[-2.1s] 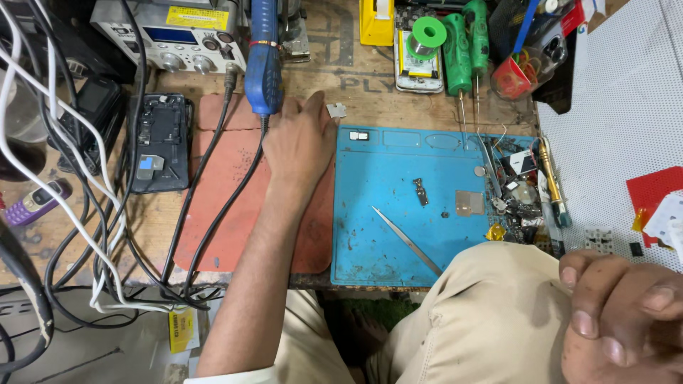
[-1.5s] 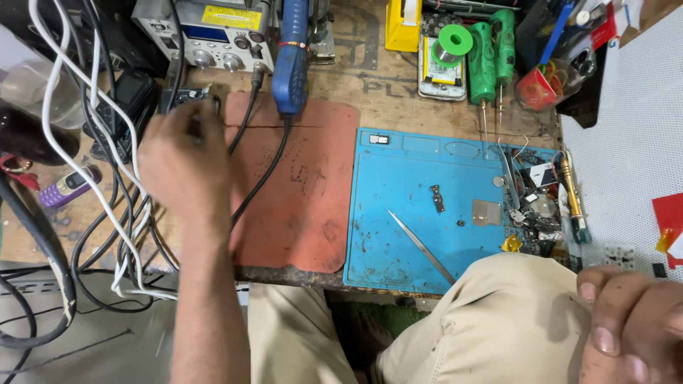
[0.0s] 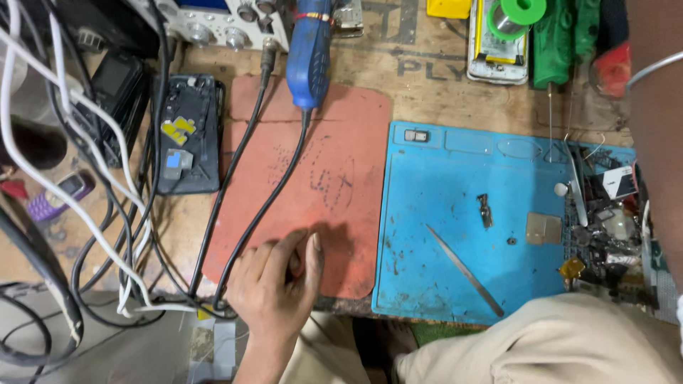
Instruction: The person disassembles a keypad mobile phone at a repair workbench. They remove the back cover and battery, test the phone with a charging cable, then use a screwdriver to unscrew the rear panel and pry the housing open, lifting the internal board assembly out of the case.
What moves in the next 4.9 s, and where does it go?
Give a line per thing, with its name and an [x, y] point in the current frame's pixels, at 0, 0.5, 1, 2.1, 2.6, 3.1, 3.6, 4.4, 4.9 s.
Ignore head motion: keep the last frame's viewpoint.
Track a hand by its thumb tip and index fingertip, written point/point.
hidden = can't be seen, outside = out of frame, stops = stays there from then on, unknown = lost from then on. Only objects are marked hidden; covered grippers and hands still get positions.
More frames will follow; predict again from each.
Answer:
black and gold keypad phone: hidden hidden [361, 10] [289, 213] [278, 208] [284, 214] [289, 222] [296, 230] [303, 223]
black phone back cover: hidden hidden hidden [290, 246] [275, 239] [281, 243] [292, 239] [297, 219] [297, 219]
white and black phone battery: hidden hidden hidden hidden hidden hidden [293, 211] [298, 232] [306, 223]
left hand: [311, 236]/[303, 233] [310, 238]/[305, 236] [287, 230]/[285, 226] [276, 206]/[266, 167] [277, 208]/[235, 170] [286, 209]/[240, 167] [311, 238]/[254, 172] [264, 236]/[297, 199] [264, 216]/[300, 196]

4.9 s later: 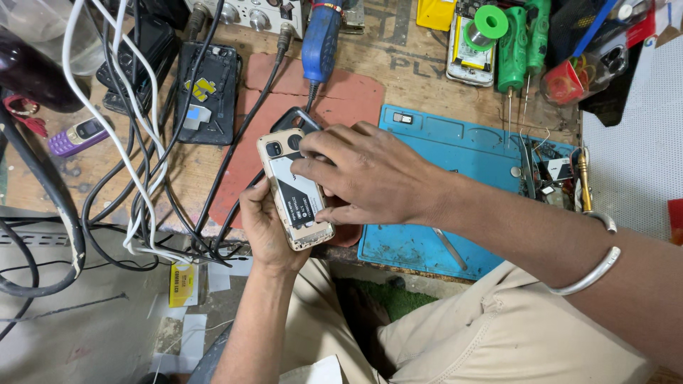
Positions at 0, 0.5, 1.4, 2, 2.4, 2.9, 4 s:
black and gold keypad phone: [295, 190] [308, 193] [289, 193] [292, 192] [293, 191] [292, 193] [263, 187]
white and black phone battery: [297, 191] [310, 197] [290, 194] [293, 193] [295, 191] [293, 193] [263, 185]
metal tweezers: [442, 237] [442, 237] [442, 237] [439, 216] [379, 211] [390, 202] [335, 265]
left hand: [259, 181]/[293, 165] [277, 169]/[310, 157] [246, 174]/[298, 152] [250, 174]/[298, 149] [250, 173]/[300, 148] [248, 175]/[299, 149] [220, 170]/[257, 143]
right hand: [327, 222]/[297, 167] [327, 230]/[272, 147] [423, 217]/[445, 200] [411, 205]/[428, 195] [384, 199]/[392, 182] [388, 200]/[398, 202] [328, 250]/[306, 233]

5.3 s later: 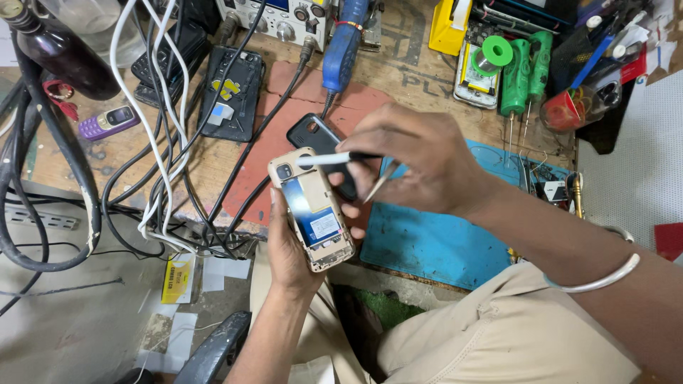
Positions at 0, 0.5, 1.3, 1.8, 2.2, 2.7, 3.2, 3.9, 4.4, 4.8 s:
black and gold keypad phone: [311, 210] [300, 203] [304, 205] [303, 203] [301, 203] [302, 203] [302, 204] [303, 205] [298, 221] [143, 293]
white and black phone battery: [339, 159] [386, 156] [374, 149] [366, 145] [334, 145] [299, 201] [301, 205] [302, 204] [300, 223] hidden
metal tweezers: [382, 181] [453, 117] hidden hidden [364, 164] [334, 258] [326, 238] [322, 220] [332, 184] [350, 166]
left hand: [269, 188]/[336, 176] [263, 187]/[310, 167] [267, 190]/[316, 172] [264, 187]/[314, 168] [258, 189]/[313, 171] [263, 190]/[309, 171] [272, 189]/[304, 174] [272, 189]/[308, 177] [279, 215]/[311, 188] [160, 287]/[149, 249]
right hand: [355, 168]/[350, 150] [403, 150]/[421, 130] unknown

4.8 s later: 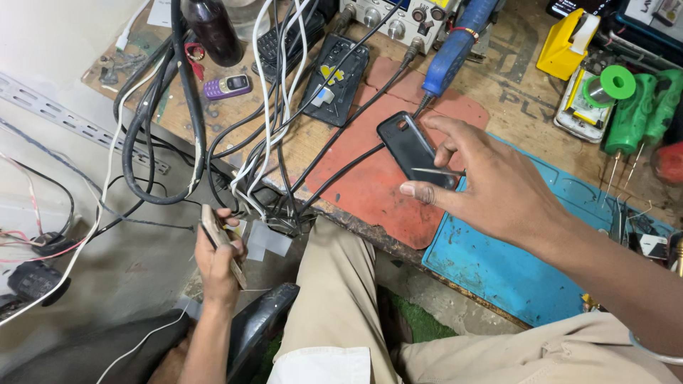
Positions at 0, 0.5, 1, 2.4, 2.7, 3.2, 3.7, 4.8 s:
black and gold keypad phone: [222, 245] [266, 238] [226, 231] [229, 262] [171, 249] [186, 246] [222, 216] [340, 217]
white and black phone battery: hidden hidden hidden [231, 264] [173, 249] [189, 245] hidden hidden
metal tweezers: [446, 173] [440, 181] [439, 185] [343, 297] [357, 292] [456, 219] hidden hidden
white charging cable: [249, 201] [249, 201] [249, 201] [279, 243] [277, 252] [338, 215] [342, 327] [366, 300]
left hand: [237, 244]/[233, 209] [276, 249]/[265, 212] [243, 230]/[231, 197] [199, 269]/[237, 210] [141, 248]/[175, 202] [161, 237]/[180, 214] [201, 215]/[222, 202] [346, 215]/[312, 169]
right hand: [409, 199]/[429, 121] [409, 200]/[423, 128] [407, 202]/[420, 136] [321, 308]/[305, 250] [373, 299]/[363, 294] [482, 222]/[478, 212] [441, 351]/[438, 335] [387, 310]/[388, 298]

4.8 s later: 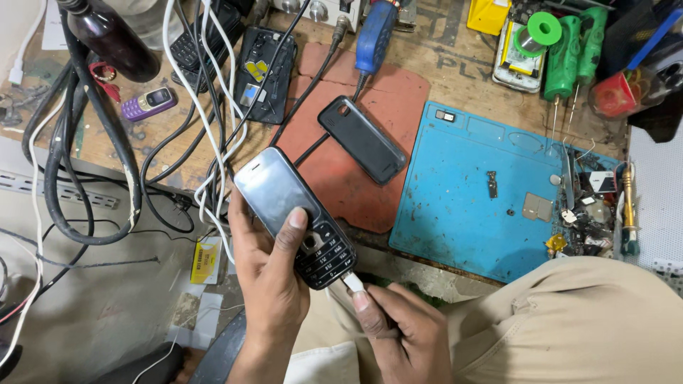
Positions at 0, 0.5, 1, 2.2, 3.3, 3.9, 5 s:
black and gold keypad phone: [293, 219] [311, 219] [314, 220] [314, 224] [312, 227] stops
white charging cable: [347, 293] [332, 336] [332, 338] [327, 339] [319, 345] stops
left hand: [297, 216]/[255, 175] [319, 219]/[267, 172] [324, 219]/[271, 172] [325, 225]/[271, 174] [324, 232]/[269, 176] [322, 229]/[272, 176] [317, 229]/[270, 175]
right hand: [361, 301]/[361, 288] [370, 295]/[355, 297] [369, 292]/[354, 298] [361, 293]/[352, 286] [351, 295]/[343, 288] [353, 299]/[344, 288] [349, 300]/[342, 293]

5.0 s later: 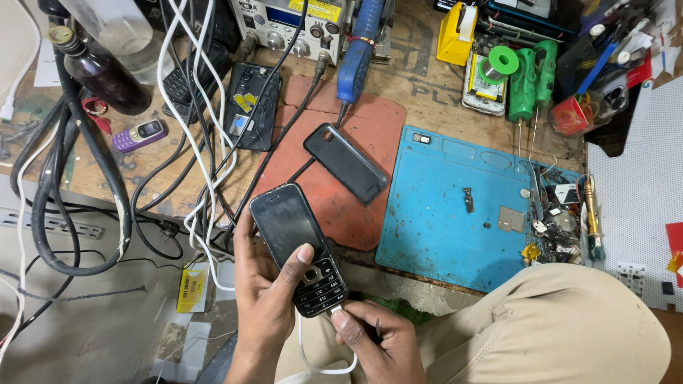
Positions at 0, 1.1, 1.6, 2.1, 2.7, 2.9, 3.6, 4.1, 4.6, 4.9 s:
black and gold keypad phone: [298, 250] [198, 275] [295, 280] [284, 269] [279, 266] [281, 266] [306, 265] [331, 132] [355, 178] [345, 182]
white and black phone battery: hidden [204, 276] [299, 280] [287, 267] [282, 261] [284, 259] [309, 256] hidden hidden hidden
metal tweezers: hidden [300, 359] [403, 347] [358, 351] [339, 331] [338, 332] [349, 317] [381, 326] [383, 332] [382, 337]
white charging cable: [311, 366] [330, 275] stops
left hand: [305, 250]/[259, 200] [170, 287]/[205, 205] [267, 263]/[320, 228] [254, 243]/[304, 215] [250, 240]/[295, 214] [251, 238]/[298, 213] [277, 235]/[313, 214] [351, 142]/[317, 109] [343, 182]/[385, 160] [330, 202]/[377, 176]
right hand: [339, 320]/[331, 313] [302, 356]/[297, 310] [386, 334]/[365, 318] [348, 356]/[348, 341] [334, 346]/[324, 332] [339, 345]/[328, 331] [349, 339]/[351, 323] [372, 327]/[372, 308] [371, 329]/[370, 307] [368, 333]/[366, 312]

